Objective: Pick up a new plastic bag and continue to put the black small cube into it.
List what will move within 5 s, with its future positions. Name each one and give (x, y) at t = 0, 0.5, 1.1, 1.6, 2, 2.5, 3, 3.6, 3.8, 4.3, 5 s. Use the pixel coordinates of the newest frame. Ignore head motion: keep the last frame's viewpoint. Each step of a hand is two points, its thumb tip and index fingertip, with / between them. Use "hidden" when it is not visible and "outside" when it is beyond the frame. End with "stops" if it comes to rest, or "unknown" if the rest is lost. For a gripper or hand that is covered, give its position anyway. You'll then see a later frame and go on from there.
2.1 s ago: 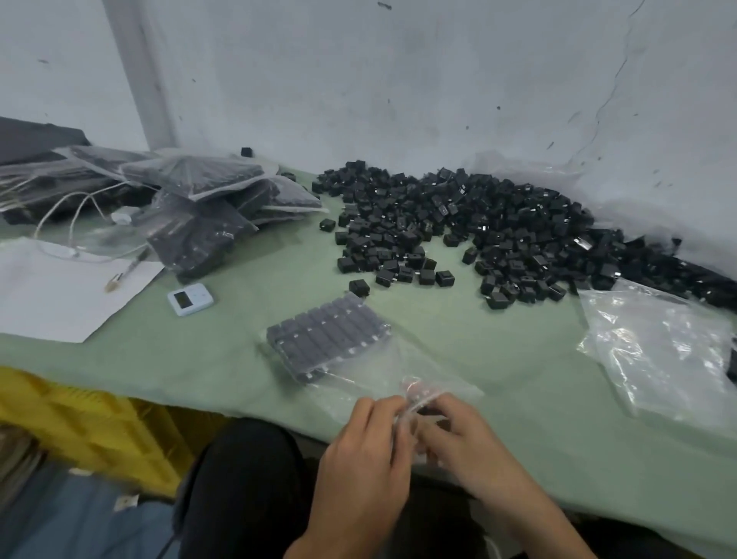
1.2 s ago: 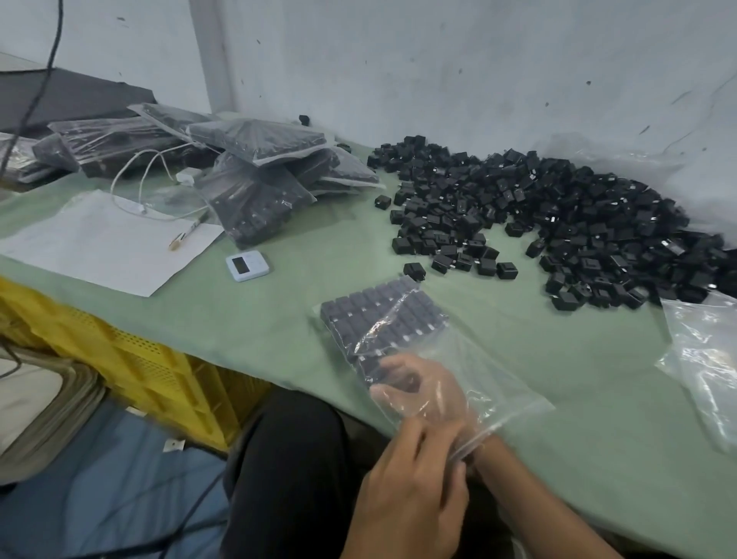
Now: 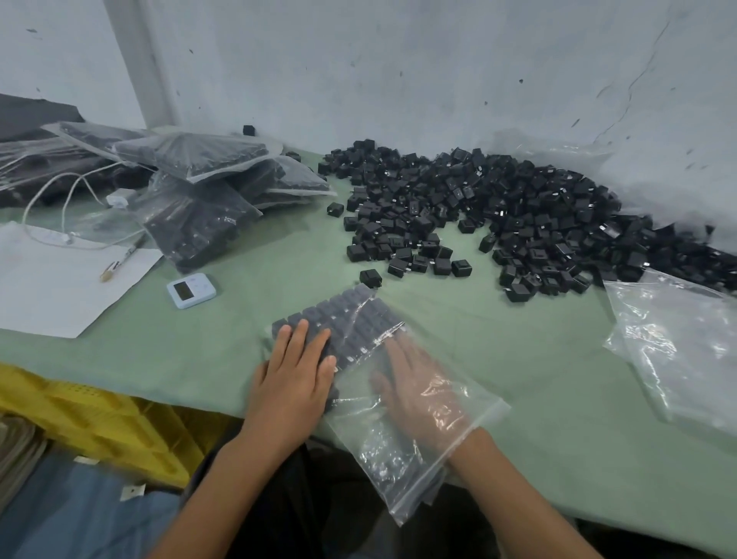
clear zip bag with rows of black cubes: (378, 386) (375, 379) (358, 333) (354, 335) (378, 369) (379, 380) stops
bunch of black cube chargers: (386, 254) (386, 254) (379, 245) (389, 259) (456, 294) (473, 317) stops
black cube charger: hidden hidden hidden hidden hidden (509, 329) (532, 345) (413, 407) (385, 382) (366, 369) (367, 389)
black cube charger: hidden hidden hidden hidden hidden (482, 343) (500, 332) stops
left hand: (326, 355)/(323, 324) (327, 354)/(323, 320) (332, 336)/(335, 331) (326, 334)/(330, 344) (326, 349)/(328, 315) (327, 357)/(323, 324) stops
right hand: (375, 367)/(388, 335) (458, 445)/(433, 438) (341, 221)/(352, 204) (351, 277)/(353, 258) (435, 321)/(429, 300) (479, 360)/(484, 333) (518, 348)/(512, 336) (416, 423)/(411, 386) (368, 403)/(372, 373) (359, 379)/(367, 360) (343, 389)/(368, 398)

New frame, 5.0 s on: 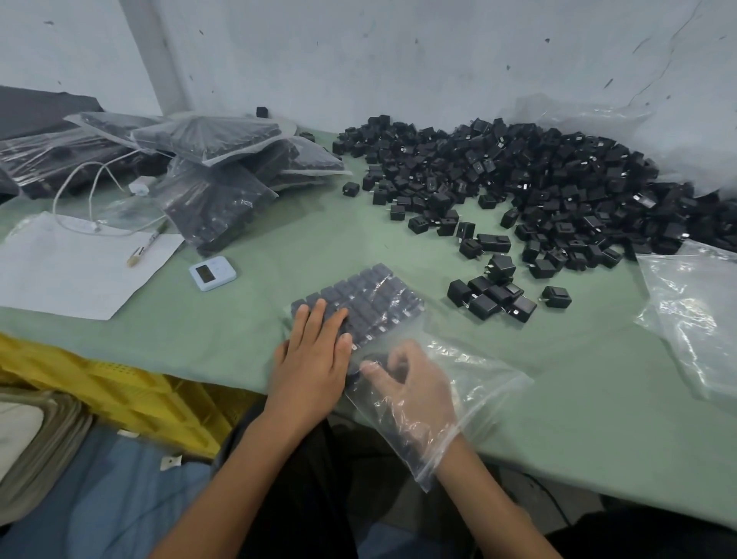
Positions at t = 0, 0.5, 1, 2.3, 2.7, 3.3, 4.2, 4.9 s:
black cube charger: (522, 309) (522, 309) (522, 309) (526, 312) (586, 432) (393, 352) (390, 356) hidden
left hand: (342, 333)/(342, 305) (342, 333)/(342, 305) (343, 334)/(341, 306) (359, 340)/(341, 306) (359, 339)/(342, 306) (358, 339)/(341, 305) (360, 339)/(344, 306) (369, 334)/(334, 295)
right hand: (362, 366)/(387, 375) (368, 369)/(366, 341) (368, 357)/(365, 361) (512, 320)/(514, 304) (598, 396)/(554, 399) (392, 363)/(394, 342) (383, 358)/(378, 342) (533, 389)/(514, 378)

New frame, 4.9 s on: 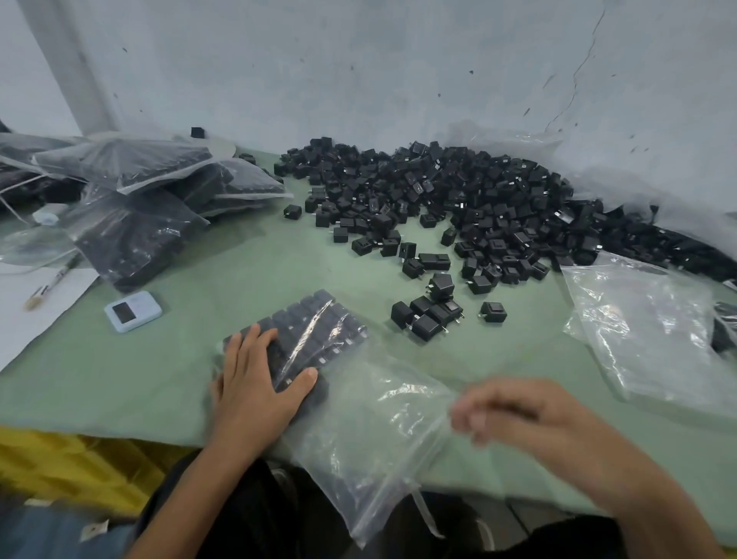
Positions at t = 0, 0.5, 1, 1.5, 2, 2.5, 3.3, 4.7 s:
black cube charger: (425, 327) (440, 313) (385, 432) (337, 377) (331, 371) hidden hidden hidden
black cube charger: (402, 313) (402, 313) (402, 313) (402, 313) (402, 313) (402, 313) (455, 316) (346, 373)
left hand: (310, 367)/(271, 328) (309, 366)/(268, 323) (311, 367)/(269, 324) (309, 366)/(266, 321) (312, 364)/(269, 321) (321, 352)/(277, 313) stops
right hand: (465, 417)/(448, 407) (438, 318)/(434, 300) (391, 449)/(378, 417) (340, 375)/(333, 362) (333, 372)/(329, 356) (382, 472)/(356, 442) (457, 318)/(441, 304) (354, 383)/(350, 342)

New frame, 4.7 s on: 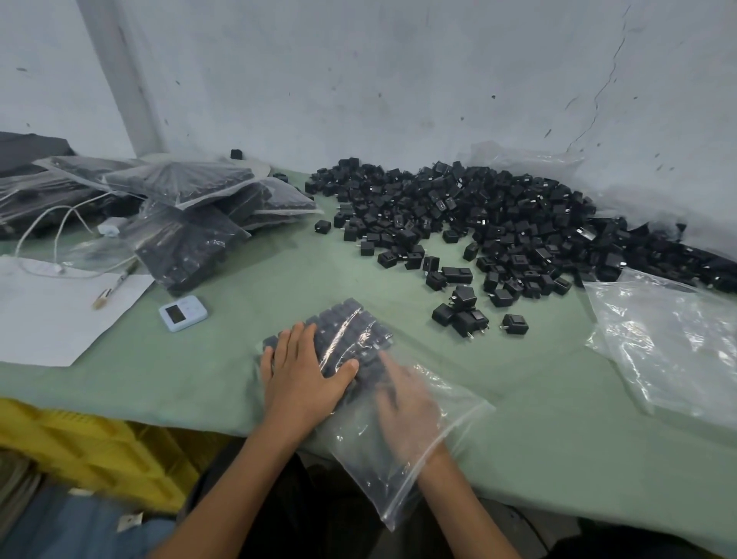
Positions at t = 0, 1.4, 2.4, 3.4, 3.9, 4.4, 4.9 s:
clear zip bag with rows of black cubes: (371, 400) (376, 402) (367, 398) (369, 400) (365, 396) (373, 385) (374, 383)
black cube charger: (463, 297) (464, 297) (414, 412) (385, 367) hidden hidden hidden
left hand: (350, 356)/(307, 318) (370, 342)/(333, 308) (370, 344)/(333, 311) (371, 344)/(334, 310) (381, 335)/(342, 302) stops
right hand: (382, 385)/(378, 346) (481, 307)/(457, 285) (409, 424)/(401, 417) (389, 374)/(387, 344) (376, 390)/(369, 402) (459, 316)/(446, 303) (459, 329)/(458, 316)

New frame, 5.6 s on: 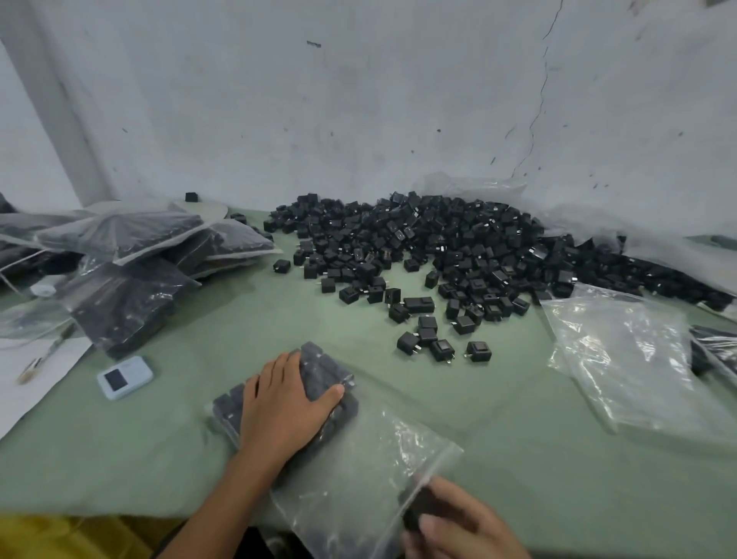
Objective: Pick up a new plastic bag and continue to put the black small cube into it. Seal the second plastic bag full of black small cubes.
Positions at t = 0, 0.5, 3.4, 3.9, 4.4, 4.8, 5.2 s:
clear zip bag with rows of black cubes: (334, 444) (328, 447) (316, 436) (305, 426) (318, 426) (314, 430) (312, 427)
black cube charger: (424, 508) (363, 426) hidden hidden hidden hidden hidden
black cube charger: (442, 350) (442, 350) (442, 350) (442, 350) (442, 350) (442, 337) (448, 457)
left hand: (340, 380)/(299, 344) (339, 380)/(298, 346) (432, 439)/(439, 441) (418, 419)/(422, 417) (395, 549)/(380, 473) outside/(363, 533) (380, 546)/(367, 516)
right hand: outside/(403, 505) (355, 417)/(351, 410) unknown

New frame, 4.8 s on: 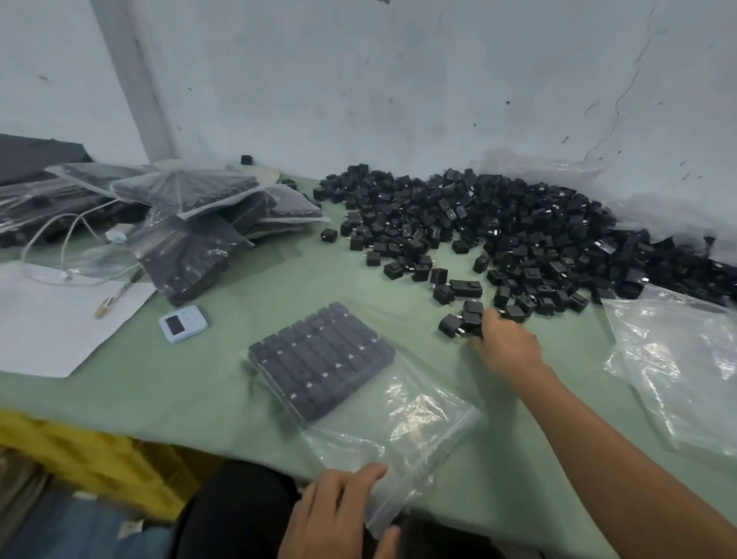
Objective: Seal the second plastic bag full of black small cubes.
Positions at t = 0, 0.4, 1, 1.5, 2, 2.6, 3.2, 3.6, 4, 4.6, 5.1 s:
clear zip bag with rows of black cubes: (355, 398) (352, 395) (345, 388) (345, 396) (349, 397) (350, 395) (352, 397) (351, 401) (352, 400) (352, 375) (355, 374)
black cube charger: (488, 324) (488, 447) (351, 433) (325, 432) (338, 436) (329, 440) (332, 430) (340, 436) (339, 438) (357, 413) (361, 415)
left hand: (403, 556)/(394, 502) (410, 518)/(401, 488) (388, 468)/(383, 460) (348, 493)/(348, 471) (301, 427)/(290, 406) (296, 413)/(286, 404) (295, 423)/(288, 403) (310, 420)/(290, 401) (288, 423)/(279, 395) (319, 389)/(316, 372) (330, 384)/(337, 362)
right hand: (477, 335)/(490, 330) (488, 464)/(472, 433) (358, 445)/(343, 435) (321, 432)/(320, 421) (320, 439)/(324, 443) (310, 436)/(306, 424) (321, 443)/(322, 416) (316, 449)/(318, 428) (307, 448)/(311, 431) (345, 424)/(334, 412) (347, 426)/(332, 427)

